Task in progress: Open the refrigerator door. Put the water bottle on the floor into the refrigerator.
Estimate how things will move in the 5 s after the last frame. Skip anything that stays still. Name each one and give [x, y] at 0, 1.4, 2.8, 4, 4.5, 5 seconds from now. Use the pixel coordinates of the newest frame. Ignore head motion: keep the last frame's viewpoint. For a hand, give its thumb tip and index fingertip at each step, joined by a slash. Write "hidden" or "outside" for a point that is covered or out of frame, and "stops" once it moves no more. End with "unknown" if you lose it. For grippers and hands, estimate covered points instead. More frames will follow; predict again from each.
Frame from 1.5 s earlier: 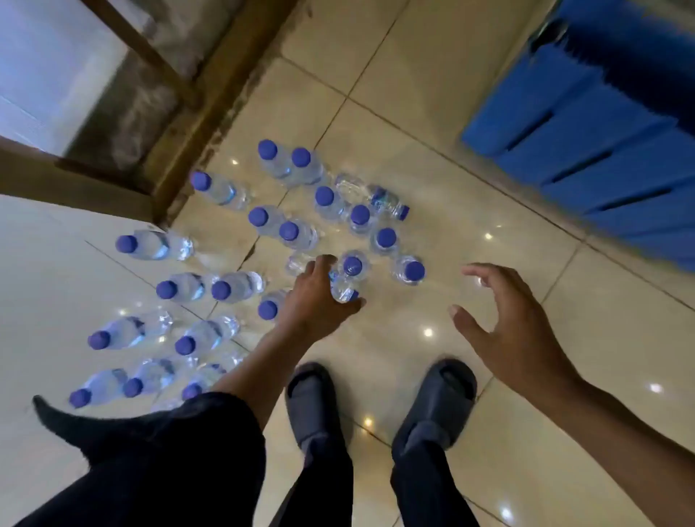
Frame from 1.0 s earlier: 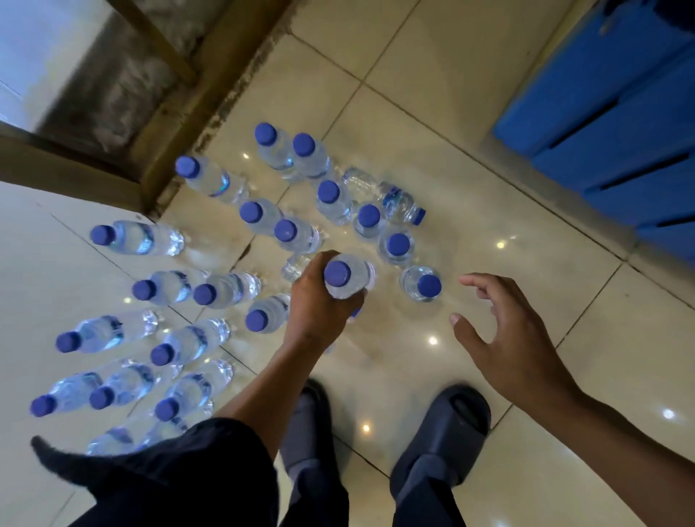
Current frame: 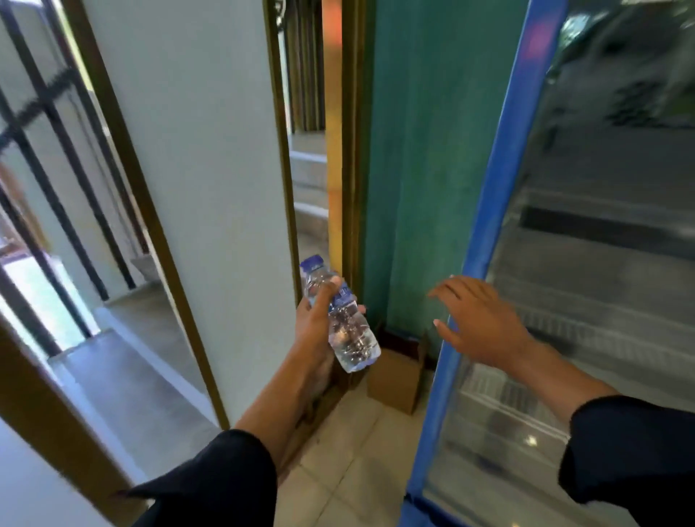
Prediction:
blue-framed glass refrigerator door: [576, 272] outside hidden outside stops
clear water bottle with blue cap: [341, 315] [336, 291] hidden [625, 140] [568, 158] [561, 153]
left hand: [342, 282]/[343, 287] [352, 245]/[351, 245] unknown
right hand: [438, 325]/[435, 297] [464, 216]/outside unknown

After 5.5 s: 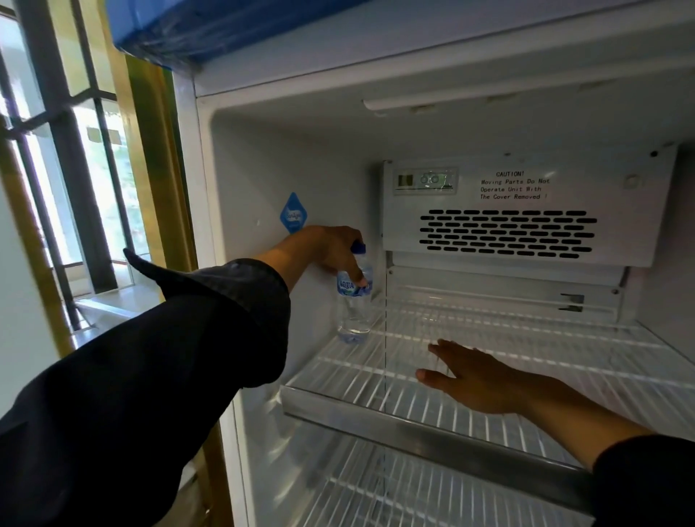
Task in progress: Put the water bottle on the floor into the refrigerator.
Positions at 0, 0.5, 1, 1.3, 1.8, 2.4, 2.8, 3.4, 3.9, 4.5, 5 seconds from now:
left hand: [364, 280]/[360, 248] [366, 279]/[360, 248] [370, 279]/[362, 221] [343, 365]/[338, 285] outside/[63, 506] outside outside outside outside outside outside/[112, 444]
right hand: [422, 374]/[427, 341] [422, 374]/[427, 341] [419, 372]/[423, 334] [371, 365]/[375, 308] outside/[189, 489] outside outside outside outside outside outside

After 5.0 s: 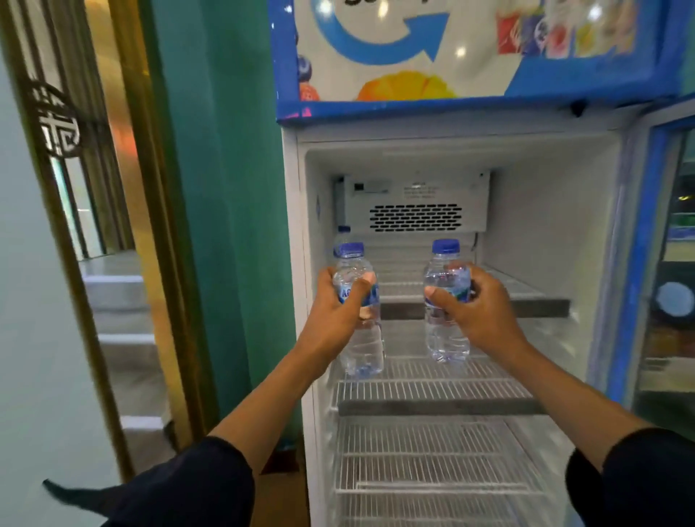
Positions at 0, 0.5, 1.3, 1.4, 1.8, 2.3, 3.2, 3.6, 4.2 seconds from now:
clear water bottle with blue cap: [357, 311] [396, 252] [388, 243] [386, 244] [372, 250] [372, 248] [376, 245] [378, 244] [390, 235]
clear water bottle with blue cap: [446, 302] [447, 247] [417, 261] [416, 260] [416, 259] [388, 256] [388, 258] [389, 256] [396, 248]
left hand: [369, 276]/[357, 268] [405, 240]/[387, 227] [391, 242]/[382, 229] [386, 245]/[380, 231] [370, 251]/[368, 238] [371, 251]/[367, 236] [372, 250]/[369, 235] [373, 253]/[369, 226] [385, 271]/[368, 233]
right hand: [431, 289]/[435, 278] [435, 240]/[439, 230] [408, 258]/[410, 247] [408, 257]/[410, 246] [409, 260]/[408, 247] [381, 258]/[385, 243] [381, 265]/[385, 248] [382, 264]/[384, 248] [390, 267]/[394, 233]

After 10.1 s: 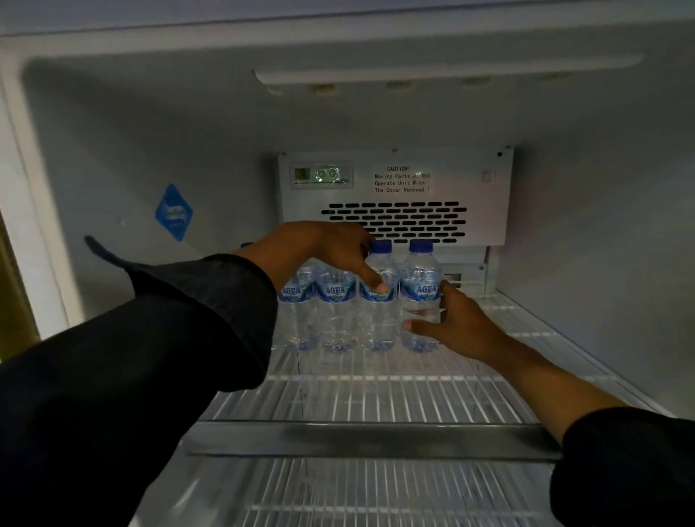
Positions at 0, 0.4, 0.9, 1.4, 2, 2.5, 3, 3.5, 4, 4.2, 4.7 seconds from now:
left hand: [385, 285]/[376, 262] [342, 290]/[348, 263] [341, 289]/[350, 258] [300, 283]/[306, 260] [308, 290]/[310, 221] [301, 353]/[287, 270] outside unknown
right hand: [404, 324]/[415, 286] [405, 323]/[413, 287] [405, 324]/[413, 287] [406, 327]/[412, 289] [403, 316]/[417, 280] [417, 329]/[453, 266] outside unknown

